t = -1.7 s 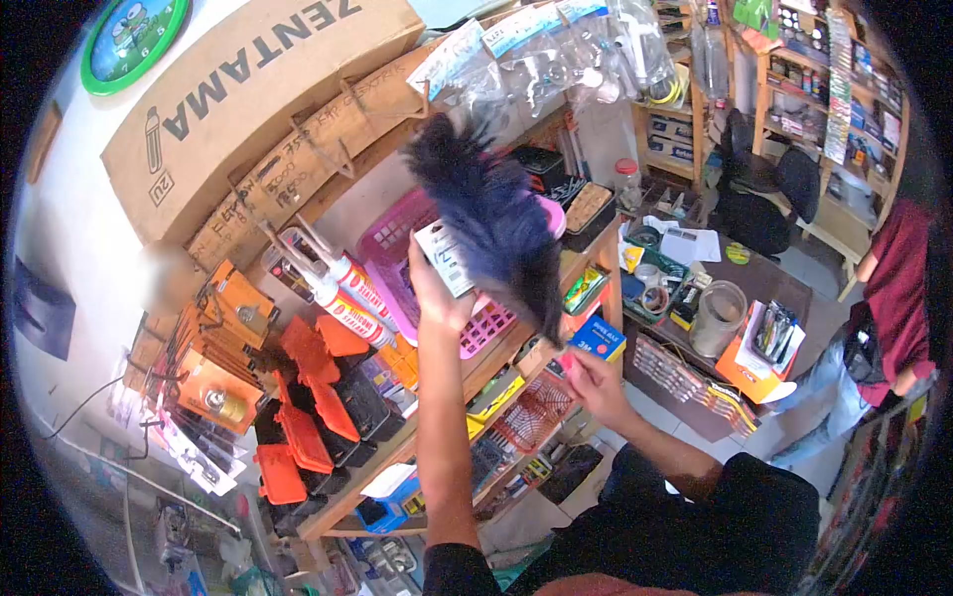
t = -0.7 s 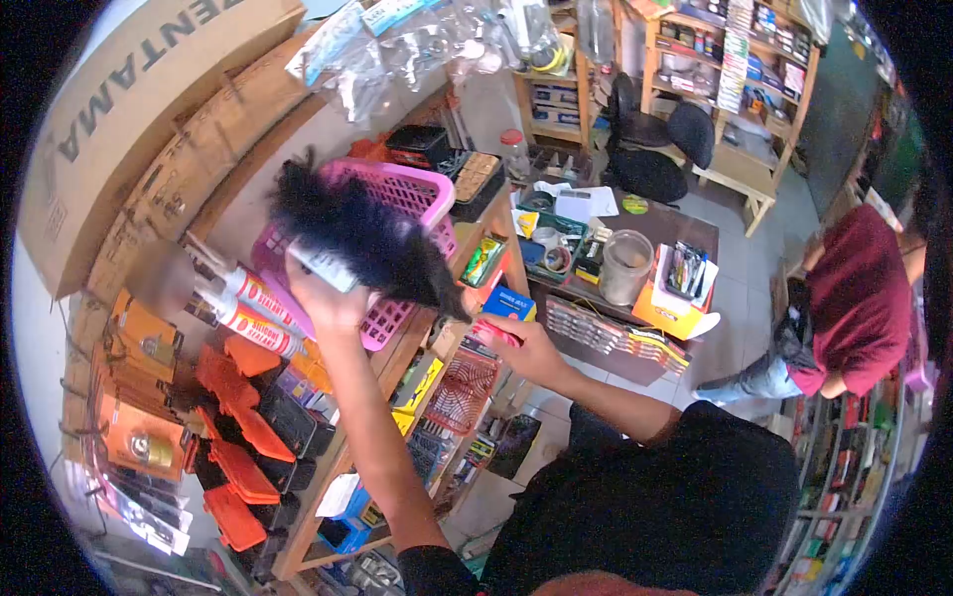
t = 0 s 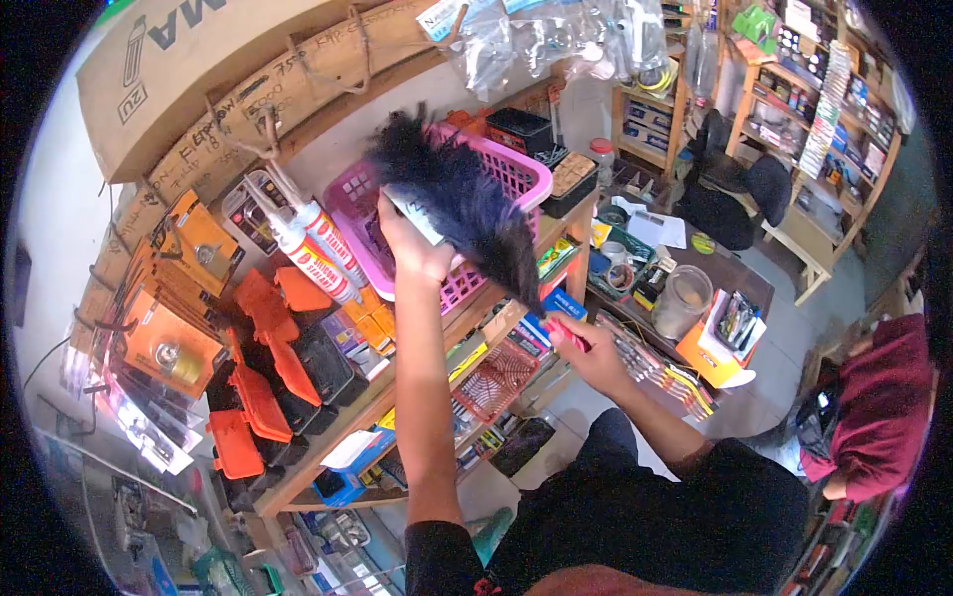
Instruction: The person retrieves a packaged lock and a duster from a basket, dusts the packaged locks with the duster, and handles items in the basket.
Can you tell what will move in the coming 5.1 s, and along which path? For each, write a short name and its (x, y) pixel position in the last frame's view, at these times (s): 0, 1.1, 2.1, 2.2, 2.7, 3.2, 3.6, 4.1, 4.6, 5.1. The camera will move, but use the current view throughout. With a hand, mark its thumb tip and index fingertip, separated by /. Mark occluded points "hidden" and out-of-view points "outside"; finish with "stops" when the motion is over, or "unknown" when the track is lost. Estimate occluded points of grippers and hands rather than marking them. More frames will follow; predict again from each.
black feather duster with pink handle: (469, 216) (455, 231) (464, 245) (462, 238) (448, 233) (491, 185) (468, 217) (439, 200) (454, 238) (471, 214)
padlock on orange card: (415, 216) hidden hidden hidden (456, 208) (427, 206) hidden hidden hidden (420, 206)
left hand: (389, 183)/(428, 155) (388, 186)/(445, 163) (407, 186)/(444, 169) (404, 189)/(443, 169) (400, 186)/(446, 167) (383, 184)/(429, 166) (389, 182)/(440, 157) (399, 181)/(445, 165) (399, 182)/(454, 169) (380, 174)/(447, 153)
right hand: (554, 340)/(551, 320) (559, 332)/(548, 319) (568, 364)/(564, 342) (565, 368)/(559, 348) (550, 343)/(551, 314) (566, 326)/(570, 298) (563, 336)/(564, 310) (537, 321)/(538, 292) (533, 358)/(533, 337) (537, 346)/(533, 332)

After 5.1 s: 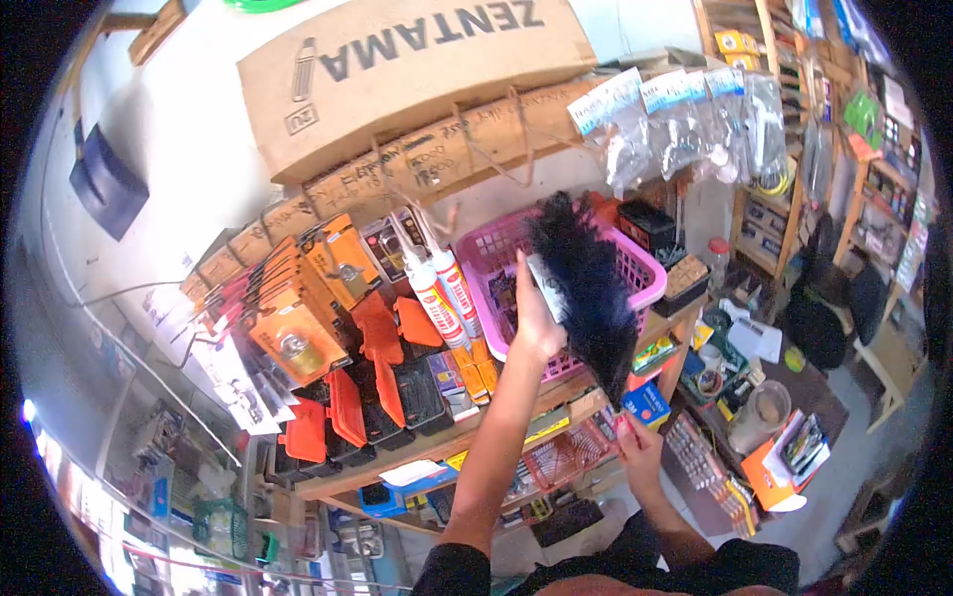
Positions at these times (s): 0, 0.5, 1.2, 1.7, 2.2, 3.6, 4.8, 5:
black feather duster with pink handle: (588, 295) (579, 288) (605, 241) (565, 255) (565, 255) (565, 255) (565, 252) (571, 245)
padlock on orange card: (548, 286) (539, 282) (528, 277) (529, 272) (462, 315) (348, 261) stops
left hand: (520, 249)/(581, 243) (513, 263)/(572, 255) (505, 270)/(525, 274) (508, 268)/(523, 266) (421, 325)/(421, 308) (470, 305)/(380, 277) (572, 223)/(560, 214) (548, 262)/(535, 264)
right hand: (615, 433)/(616, 419) (621, 427)/(614, 421) (637, 322)/(629, 311) (540, 274)/(537, 242) (479, 337)/(457, 308) (361, 271)/(373, 283) (605, 221)/(611, 254) (627, 194)/(618, 224)

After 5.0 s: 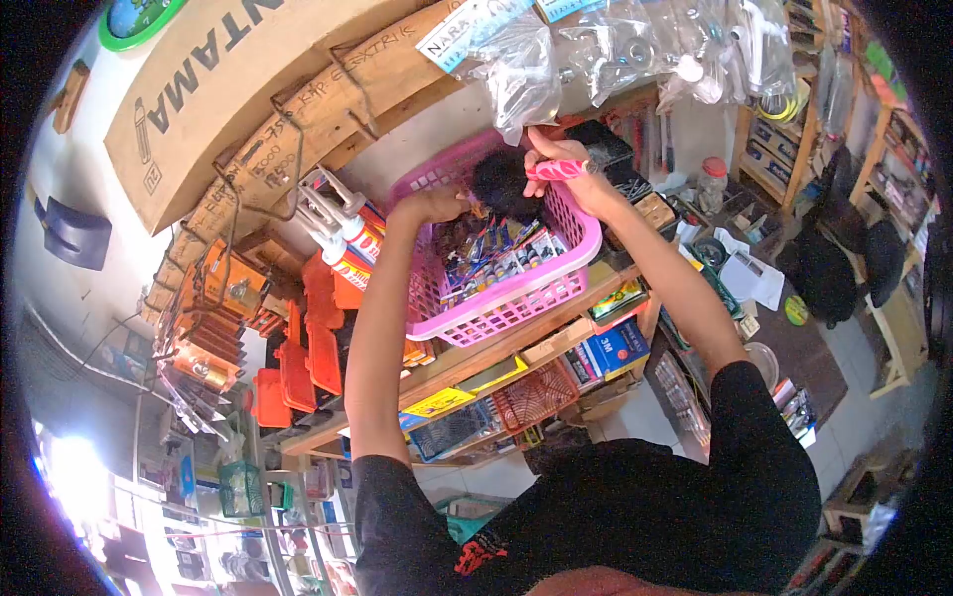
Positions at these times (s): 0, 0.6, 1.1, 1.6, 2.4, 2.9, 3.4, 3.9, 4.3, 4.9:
black feather duster with pink handle: (511, 180) (506, 189) (514, 181) (530, 164) (528, 198) (530, 201) (527, 211) (518, 201) (516, 205) (526, 252)
padlock on orange card: hidden hidden (480, 210) (490, 201) (478, 171) (451, 125) (431, 147) (448, 156) (457, 147) (521, 420)
left hand: (472, 209)/(463, 210) (457, 235)/(460, 229) (470, 230)/(466, 220) (495, 206)/(490, 210) (477, 184)/(478, 183) (453, 153)/(447, 132) (426, 156)/(438, 151) (437, 148)/(457, 158) (453, 136)/(464, 151) (520, 418)/(524, 399)
right hand: (537, 132)/(532, 171) (524, 158)/(529, 184) (533, 157)/(530, 171) (571, 144)/(562, 152) (526, 221)/(530, 231) (526, 229)/(544, 236) (527, 231)/(541, 235) (528, 224)/(545, 229) (534, 215)/(547, 224) (614, 373)/(586, 299)

